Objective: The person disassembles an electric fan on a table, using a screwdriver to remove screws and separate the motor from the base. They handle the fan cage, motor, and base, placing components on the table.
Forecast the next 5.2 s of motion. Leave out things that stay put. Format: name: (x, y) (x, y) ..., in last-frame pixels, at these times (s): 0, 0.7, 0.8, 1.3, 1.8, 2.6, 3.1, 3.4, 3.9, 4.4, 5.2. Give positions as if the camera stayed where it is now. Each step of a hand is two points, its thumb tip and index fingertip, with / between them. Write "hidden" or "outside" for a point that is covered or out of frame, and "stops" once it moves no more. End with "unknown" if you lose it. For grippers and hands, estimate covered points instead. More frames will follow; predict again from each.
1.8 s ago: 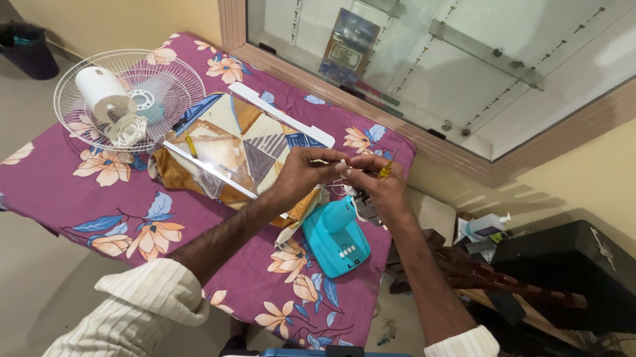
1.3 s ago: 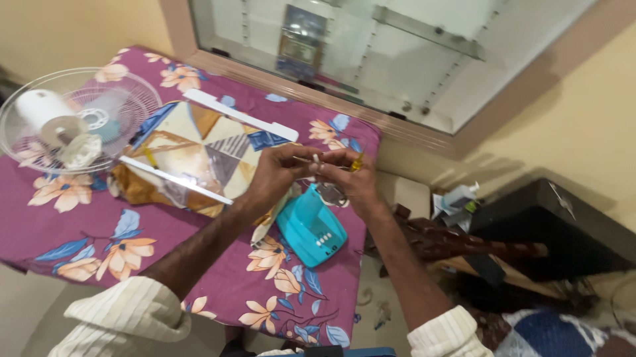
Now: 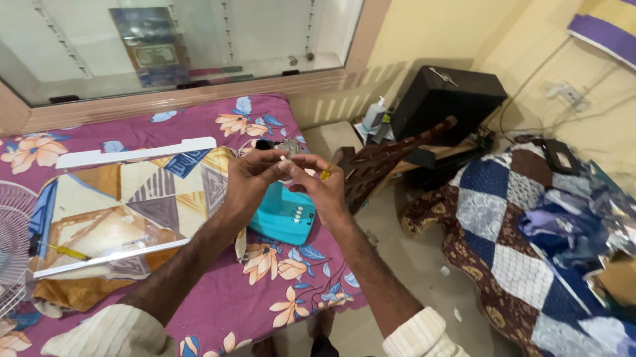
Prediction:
small white plastic gear shaft: (283, 160) (312, 170) (314, 170) (297, 170) (250, 172) (238, 175) (234, 175) (234, 174) (260, 158) (267, 147) (268, 145)
small yellow-handled screwdriver: (326, 173) (354, 185) (356, 186) (338, 181) (293, 194) (280, 188) (277, 191) (277, 192) (301, 175) (306, 158) (304, 154)
left hand: (285, 165)/(285, 154) (313, 176)/(313, 164) (315, 176)/(316, 164) (298, 177)/(297, 165) (249, 180)/(253, 169) (238, 180)/(244, 171) (234, 180)/(241, 170) (234, 177)/(241, 167) (257, 161)/(263, 152) (263, 148)/(268, 141) (263, 149)/(268, 138)
right hand: (291, 167)/(292, 158) (320, 178)/(319, 172) (321, 179)/(321, 173) (302, 178)/(305, 172) (256, 183)/(260, 177) (238, 184)/(247, 171) (233, 186)/(244, 174) (235, 183)/(243, 176) (266, 170)/(269, 162) (277, 156)/(275, 145) (275, 155)/(273, 145)

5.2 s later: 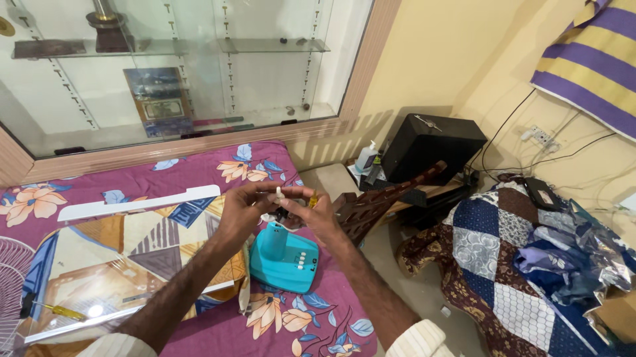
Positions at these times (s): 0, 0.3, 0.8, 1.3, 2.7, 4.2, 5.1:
small white plastic gear shaft: (278, 193) (279, 193) (281, 194) (283, 194) (230, 194) (108, 216) (161, 209)
small yellow-handled screwdriver: (313, 200) (314, 199) (317, 199) (318, 200) (268, 194) (151, 220) (228, 240)
left hand: (274, 198)/(278, 187) (275, 201)/(278, 185) (277, 201)/(278, 187) (278, 203)/(280, 187) (228, 205)/(228, 188) (111, 226)/(104, 205) (162, 218)/(159, 194)
right hand: (285, 203)/(282, 193) (286, 202)/(284, 191) (288, 202)/(285, 193) (289, 202)/(287, 193) (235, 203)/(233, 193) (129, 218)/(124, 215) (229, 221)/(226, 231)

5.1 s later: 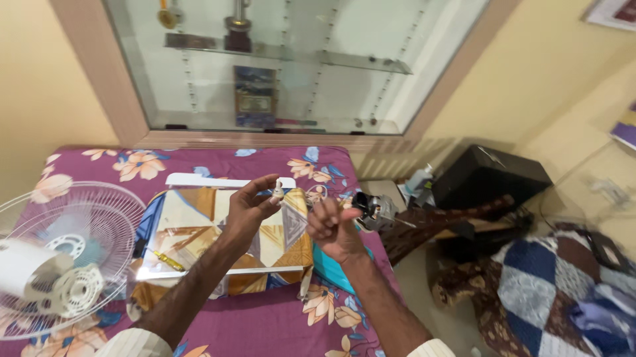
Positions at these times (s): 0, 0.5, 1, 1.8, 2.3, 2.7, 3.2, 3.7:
small white plastic gear shaft: (277, 191) (317, 207) (301, 211) (294, 207) (300, 207) (300, 209) (308, 215) (334, 218)
small yellow-handled screwdriver: (327, 231) (351, 245) (337, 251) (327, 265) (325, 263) (321, 260) (330, 255) (358, 237)
left hand: (278, 200)/(277, 178) (313, 216)/(317, 197) (297, 223)/(304, 203) (291, 216)/(294, 198) (297, 216)/(301, 198) (297, 219)/(300, 200) (306, 225)/(308, 205) (333, 226)/(334, 207)
right hand: (349, 214)/(336, 223) (328, 243)/(324, 240) (321, 255)/(318, 253) (315, 271)/(318, 270) (316, 269)/(320, 267) (316, 261)/(319, 262) (319, 249)/(325, 244) (342, 226)/(341, 223)

